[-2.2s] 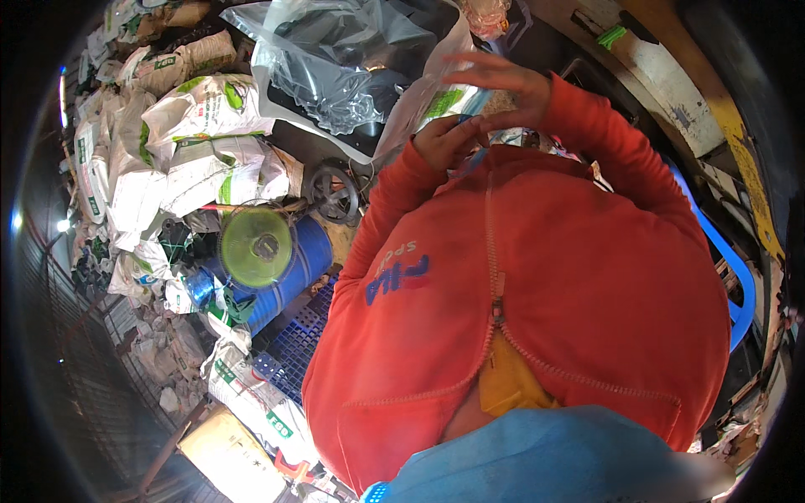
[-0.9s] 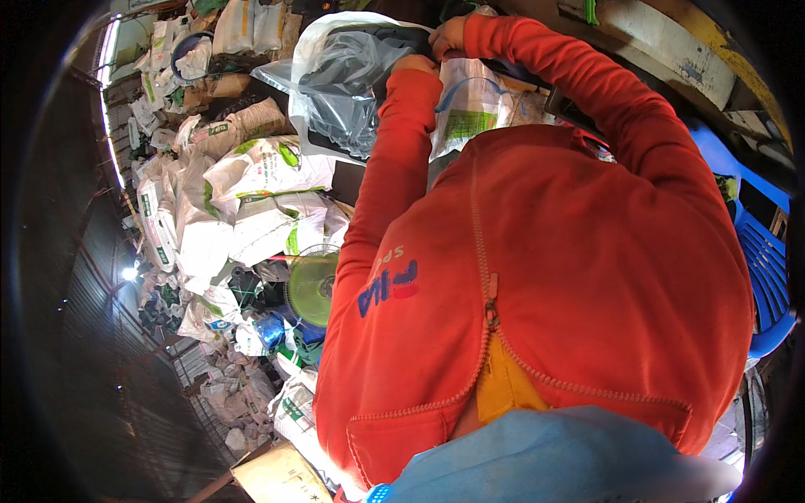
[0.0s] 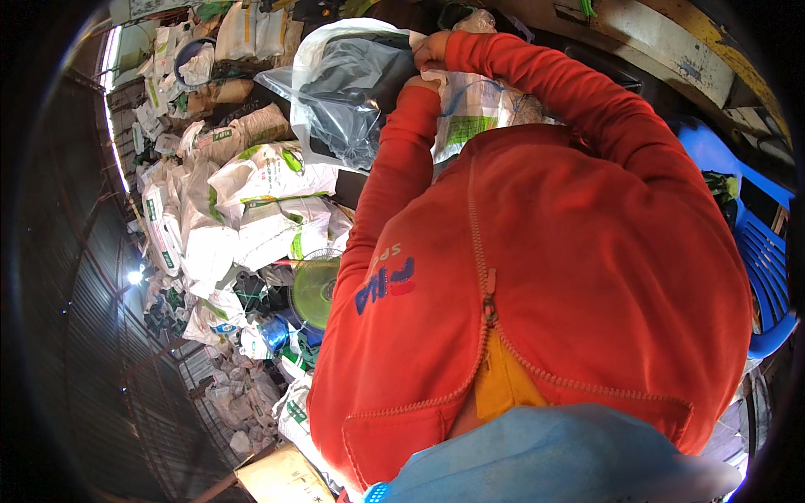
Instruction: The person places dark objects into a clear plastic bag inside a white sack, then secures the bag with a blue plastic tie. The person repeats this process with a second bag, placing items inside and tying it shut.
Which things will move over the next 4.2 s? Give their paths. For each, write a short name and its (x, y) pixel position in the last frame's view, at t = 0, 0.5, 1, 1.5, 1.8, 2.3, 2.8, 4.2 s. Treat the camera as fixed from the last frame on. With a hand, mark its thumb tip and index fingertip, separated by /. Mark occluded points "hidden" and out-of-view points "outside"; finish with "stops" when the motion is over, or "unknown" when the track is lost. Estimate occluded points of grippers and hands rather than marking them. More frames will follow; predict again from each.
clear plastic bag: (340, 103) (340, 103) (340, 103) (340, 103) (340, 103) (315, 122) (338, 128) (420, 20)
white woven sack of black parts: (377, 101) (377, 97) (377, 99) (376, 111) (368, 118) (361, 113) (364, 123) (368, 119)
blue plastic tie: (475, 86) (475, 86) (445, 112) (424, 131) (404, 118) hidden hidden (395, 111)
left hand: (438, 80)/(430, 81) (431, 92)/(435, 82) (440, 87)/(435, 86) (452, 89)/(438, 96) (441, 92)/(435, 96) (444, 98)/(439, 98) (445, 117)/(443, 109) (437, 90)/(435, 84)
right hand: (422, 70)/(418, 69) (443, 91)/(445, 78) (448, 87)/(445, 76) (468, 81)/(469, 75) (453, 71)/(460, 69) (317, 131)/(296, 100) (338, 149)/(312, 139) (440, 75)/(432, 72)

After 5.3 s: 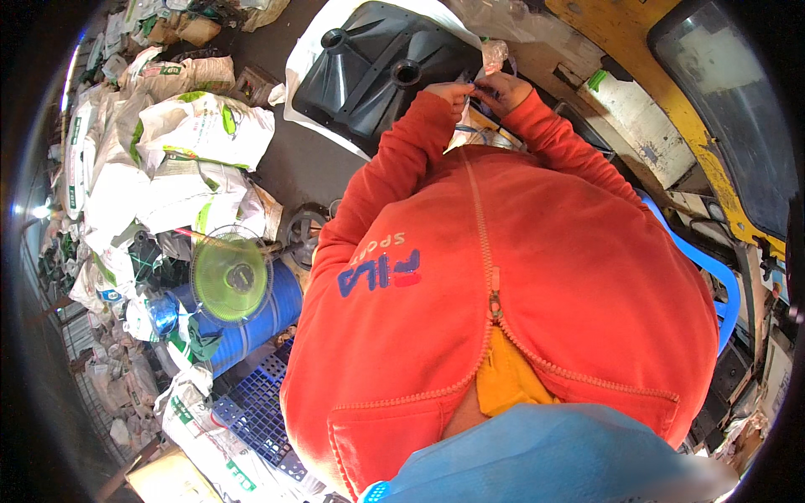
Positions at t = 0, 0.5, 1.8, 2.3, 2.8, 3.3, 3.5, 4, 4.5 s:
clear plastic bag: (493, 18) (493, 18) (493, 18) (493, 18) (500, 25) (501, 8) outside outside (325, 44)
left hand: (466, 86)/(467, 97) (470, 92)/(460, 92) (469, 77)/(472, 78) (467, 89)/(460, 87) (368, 148)/(362, 131) (347, 135)/(333, 123) (410, 25)/(395, 0) outside (225, 48)/(251, 18)
right hand: (475, 95)/(478, 84) (493, 85)/(490, 79) (477, 79)/(479, 75) (490, 91)/(493, 86) (514, 56)/(521, 52) (525, 29)/(522, 18) outside outside outside/(399, 13)

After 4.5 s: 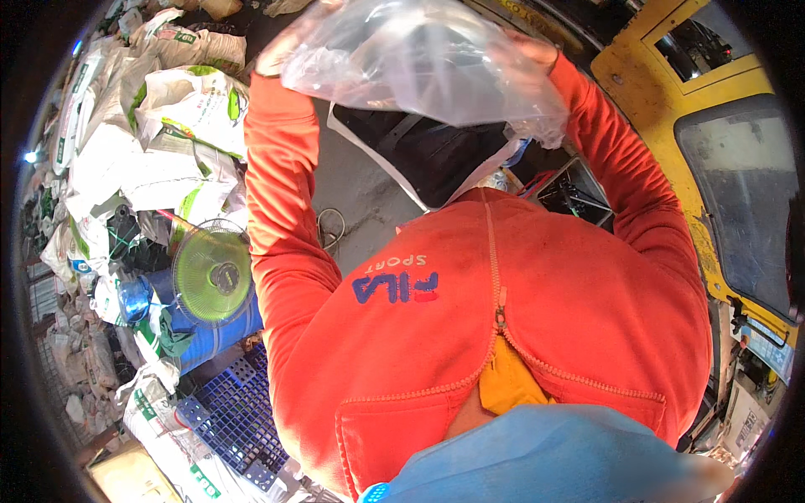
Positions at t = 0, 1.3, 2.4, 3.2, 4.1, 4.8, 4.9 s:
clear plastic bag: (421, 65) (401, 7) (698, 244) (689, 176) (690, 179) (654, 157) (655, 158)
yellow sliding machine door: (729, 189) (729, 189) (756, 102) hidden hidden (705, 45) (708, 51)
left hand: (318, 27)/(356, 3) (325, 57)/(318, 48) (746, 207)/(738, 191) (704, 106)/(695, 111) (706, 110)/(697, 114) (697, 91)/(688, 99) (701, 97)/(691, 103)
right hand: (511, 49)/(490, 55) (744, 326)/(745, 334) (742, 227)/(749, 217) unknown

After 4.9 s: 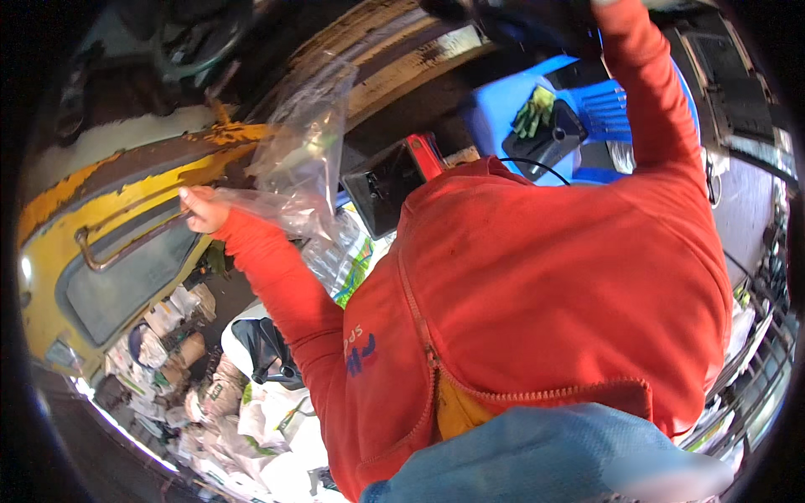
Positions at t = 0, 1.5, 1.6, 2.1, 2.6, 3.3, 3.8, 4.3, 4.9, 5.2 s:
clear plastic bag: (302, 157) (634, 59) (646, 60) (554, 101) (351, 372) (307, 447) (247, 437) (273, 453) (270, 428) (277, 408)
yellow sliding machine door: (132, 264) outside outside (250, 131) stops
black molded plastic part: (535, 23) (523, 107) stops
left hand: (180, 191)/(198, 194) outside outside (485, 78)/(467, 82) (319, 382)/(334, 378) (293, 497)/(287, 488) (263, 449)/(256, 457) (263, 468)/(259, 465) (258, 467)/(243, 463) (225, 430)/(220, 424)
right hand: outside (703, 196)/(703, 182) (742, 333)/(751, 320) (649, 496)/outside (374, 482)/(327, 483) (296, 404)/(275, 391) (238, 406)/(233, 415) (268, 446)/(261, 438) (269, 380)/(269, 387) (283, 390)/(280, 388)

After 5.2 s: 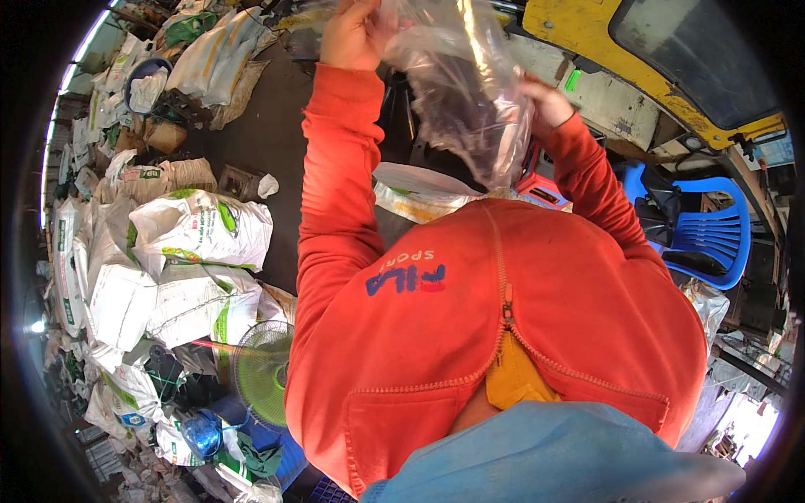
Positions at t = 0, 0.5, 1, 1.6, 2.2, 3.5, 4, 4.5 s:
clear plastic bag: (459, 82) (443, 60) (429, 86) (418, 101) (417, 109) (422, 112) (423, 100) (432, 104)
left hand: outside (348, 54)/(347, 46) (361, 126)/(342, 106) (406, 147)/(393, 130) (404, 159)/(370, 150) (409, 158)/(387, 155) (418, 159)/(371, 131) (461, 156)/(466, 148)
right hand: (518, 80)/(507, 78) (537, 52)/(531, 47) (484, 59)/(485, 56) (420, 47)/(413, 39) (380, 75)/(375, 73) (386, 90)/(365, 94) (511, 88)/(475, 70) (515, 119)/(507, 112)

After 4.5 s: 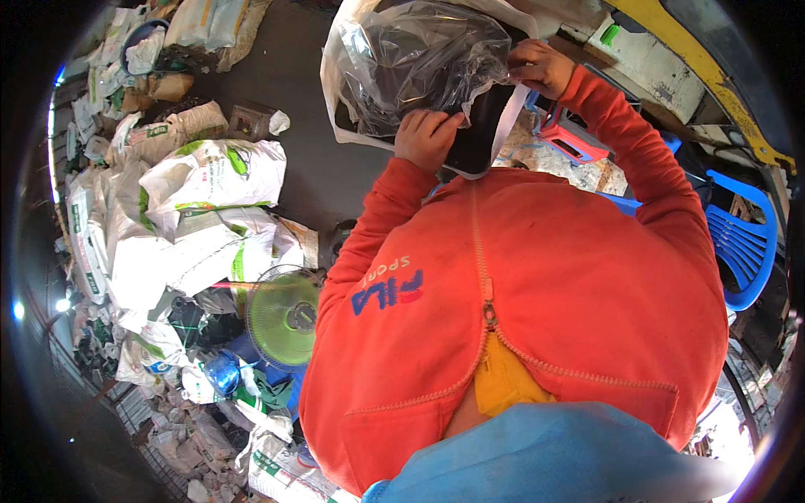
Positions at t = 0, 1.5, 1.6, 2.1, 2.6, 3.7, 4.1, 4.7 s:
left hand: (454, 128)/(459, 121) (458, 126)/(442, 105) (455, 126)/(439, 106) (458, 124)/(393, 98) (468, 129)/(397, 100) (400, 116)/(377, 92) (361, 22)/(356, 22) (361, 22)/(358, 22)
right hand: (527, 82)/(516, 74) (515, 40)/(514, 33) (481, 14)/outside (431, 40)/(419, 22) (537, 100)/(533, 103) (363, 18)/(370, 22) (376, 22)/(376, 24) (397, 18)/(387, 15)

